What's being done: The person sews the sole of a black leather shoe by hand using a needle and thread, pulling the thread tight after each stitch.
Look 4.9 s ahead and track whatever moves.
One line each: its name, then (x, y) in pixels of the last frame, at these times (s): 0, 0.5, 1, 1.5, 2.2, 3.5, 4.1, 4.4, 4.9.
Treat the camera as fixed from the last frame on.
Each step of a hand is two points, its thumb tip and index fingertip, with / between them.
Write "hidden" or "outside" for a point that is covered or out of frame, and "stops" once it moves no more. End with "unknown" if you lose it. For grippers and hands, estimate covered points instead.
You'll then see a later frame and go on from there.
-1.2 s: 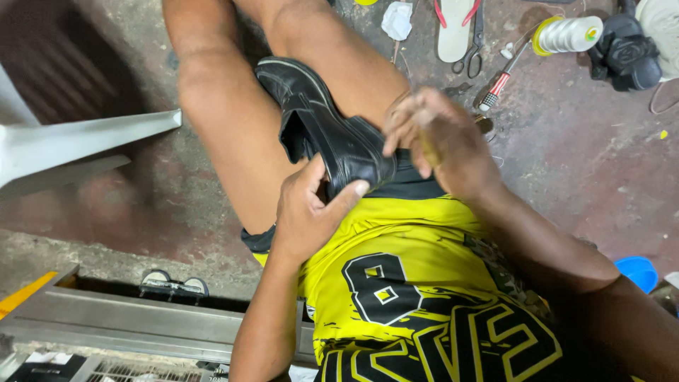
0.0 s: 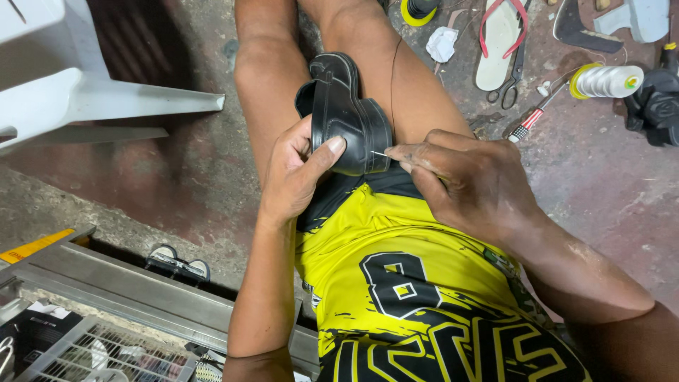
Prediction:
black leather shoe: (344, 117) (334, 111) (336, 115) (335, 113) (350, 112) (375, 111) (369, 113) (373, 115) (368, 112)
stitching awl needle: (397, 159) (396, 157) (394, 162) (388, 158) (402, 156) (429, 154) (454, 157) stops
black sewing thread: (393, 85) (393, 85) (393, 85) (393, 85) (393, 85) (393, 85) (297, 166) (291, 168) (421, 82)
left hand: (338, 141)/(349, 127) (317, 93)/(339, 103) (323, 93)/(342, 105) (326, 94)/(347, 106) (348, 110)/(358, 121) (421, 172)/(391, 111) (258, 174)/(255, 184) (374, 162)/(376, 140) (337, 129)/(344, 152)
right hand: (414, 165)/(394, 152) (388, 156)/(372, 148) (385, 160)/(372, 150) (389, 160)/(371, 147) (422, 162)/(395, 145) (433, 158)/(439, 154) (438, 160)/(439, 151) stops

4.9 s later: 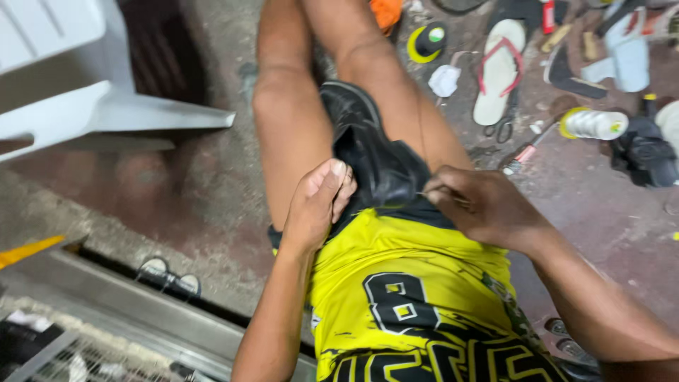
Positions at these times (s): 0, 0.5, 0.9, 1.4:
stitching awl needle: (448, 194) (424, 206) hidden hidden
left hand: (341, 165)/(346, 187) (370, 194)/(374, 198) (383, 202)/(375, 208) (375, 207)/(388, 203)
right hand: (437, 202)/(435, 194) (427, 215)/(433, 206) (428, 215)/(433, 208) (445, 226)/(440, 208)

